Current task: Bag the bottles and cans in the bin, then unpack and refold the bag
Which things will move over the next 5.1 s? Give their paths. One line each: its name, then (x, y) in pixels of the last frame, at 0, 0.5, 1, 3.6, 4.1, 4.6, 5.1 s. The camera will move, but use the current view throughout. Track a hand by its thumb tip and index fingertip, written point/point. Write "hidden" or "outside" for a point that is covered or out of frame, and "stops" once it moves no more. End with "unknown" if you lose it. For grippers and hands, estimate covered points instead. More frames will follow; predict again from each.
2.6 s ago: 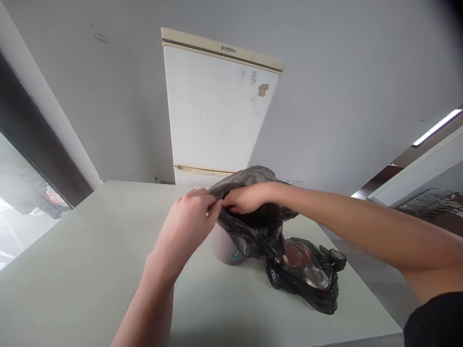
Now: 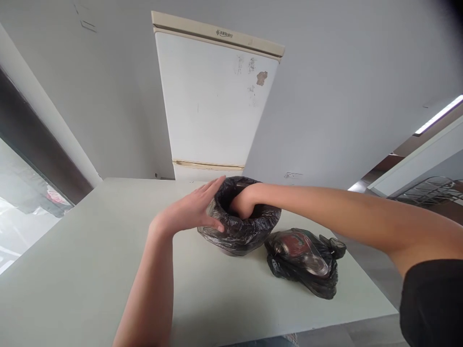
black bin liner: (242, 217) (244, 214) (248, 216) (300, 190) stops
black plastic bag of bottles and cans: (304, 260) (304, 260) (304, 260) (310, 252) (305, 248) (260, 238) (225, 214)

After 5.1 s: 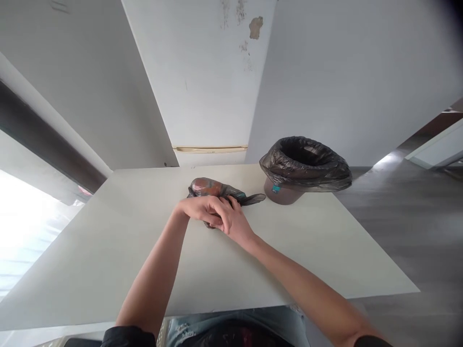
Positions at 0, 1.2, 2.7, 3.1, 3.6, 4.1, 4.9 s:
left hand: (225, 229)/(229, 239) (207, 208)/(212, 204) (216, 216)/(219, 215) (208, 209)/(213, 211) (215, 214)/(218, 215) (223, 217)/(222, 215) (217, 214)/(217, 215)
right hand: (213, 223)/(213, 209) (225, 230)/(230, 235) (230, 213)/(228, 214) (235, 206)/(231, 209) (229, 221)/(223, 216) (236, 213)/(232, 216) (235, 211)/(231, 214)

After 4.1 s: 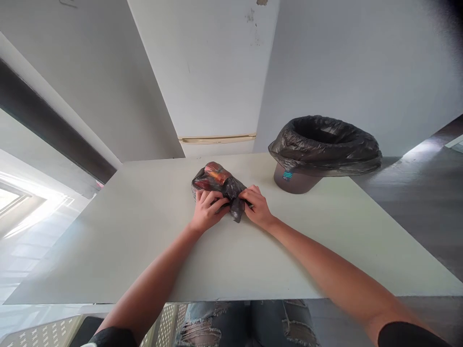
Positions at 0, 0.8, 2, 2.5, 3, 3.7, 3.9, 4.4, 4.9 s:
left hand: (228, 203)/(227, 201) (221, 200)/(222, 201) (226, 207)/(228, 208) (221, 200)/(224, 204) (213, 201)/(221, 201) (217, 202)/(219, 201) (210, 202)/(214, 200) (203, 198)/(212, 198) (209, 199)/(220, 185)
right hand: (242, 198)/(237, 202) (241, 197)/(236, 200) (247, 191)/(245, 196) (241, 201)/(243, 194) (249, 193)/(246, 196) (247, 194)/(244, 193) (250, 188)/(249, 193) (263, 179)/(263, 190) (237, 211)/(235, 212)

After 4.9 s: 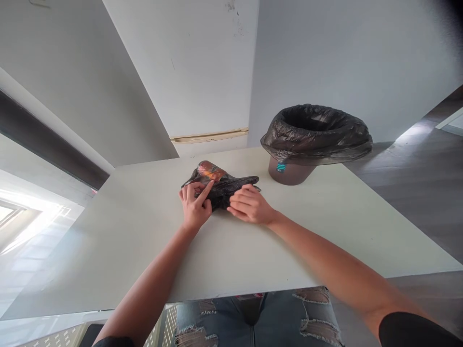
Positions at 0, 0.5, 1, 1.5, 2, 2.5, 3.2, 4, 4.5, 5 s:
black plastic bag of bottles and cans: (219, 187) (219, 188) (214, 194) (216, 194) (226, 198) (221, 199) (222, 199) (222, 200) (222, 207) (222, 207)
clear plastic bottle with teal cap: hidden hidden hidden (233, 198) (244, 186) (250, 217) (217, 232) (185, 238) (110, 175) (125, 185)
left hand: (203, 197)/(213, 182) (200, 190)/(202, 190) (178, 187)/(184, 190) (182, 186)/(187, 190) (193, 187)/(197, 190) (204, 200)/(209, 203) (198, 219)/(231, 227) (171, 242)/(207, 232) (120, 184)/(126, 176) (146, 186)/(118, 183)
right hand: (232, 207)/(230, 209) (228, 207)/(232, 206) (234, 206)/(230, 209) (236, 204)/(232, 193) (268, 168)/(265, 172) (258, 170)/(250, 175) (251, 187)/(244, 182) (235, 212)/(231, 220) (235, 213)/(226, 219) (235, 214)/(226, 219)

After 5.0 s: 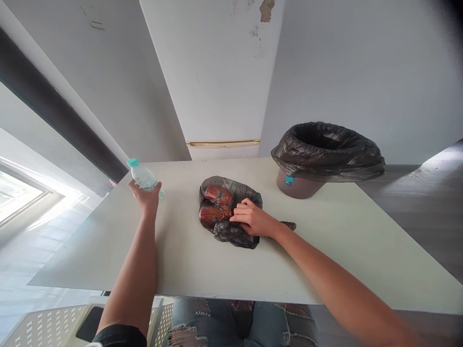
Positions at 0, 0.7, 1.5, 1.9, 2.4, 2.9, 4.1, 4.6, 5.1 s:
black plastic bag of bottles and cans: (228, 211) (231, 206) (232, 207) (230, 204) (231, 204) (230, 205) (243, 220) (240, 233) (240, 233)
orange Mirinda can: hidden hidden hidden (231, 208) (233, 210) (240, 210) hidden (236, 220) (229, 215)
right hand: (240, 219)/(231, 223) (253, 198)/(252, 196) (235, 216)/(237, 212) (237, 209)/(232, 201) (237, 222)/(227, 205) (234, 219)/(233, 204) unknown

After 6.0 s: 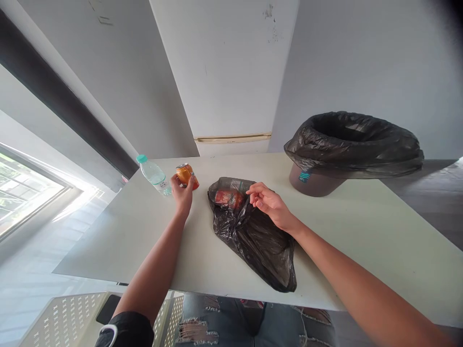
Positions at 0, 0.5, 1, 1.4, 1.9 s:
left hand: (193, 177)/(182, 174) (195, 181)/(182, 175) (196, 182)/(181, 176) (194, 177)/(172, 172) (228, 198)/(231, 187)
right hand: (257, 201)/(248, 194) (256, 202)/(248, 199) (259, 202)/(260, 213) (256, 218)/(270, 229) (252, 207)/(257, 214)

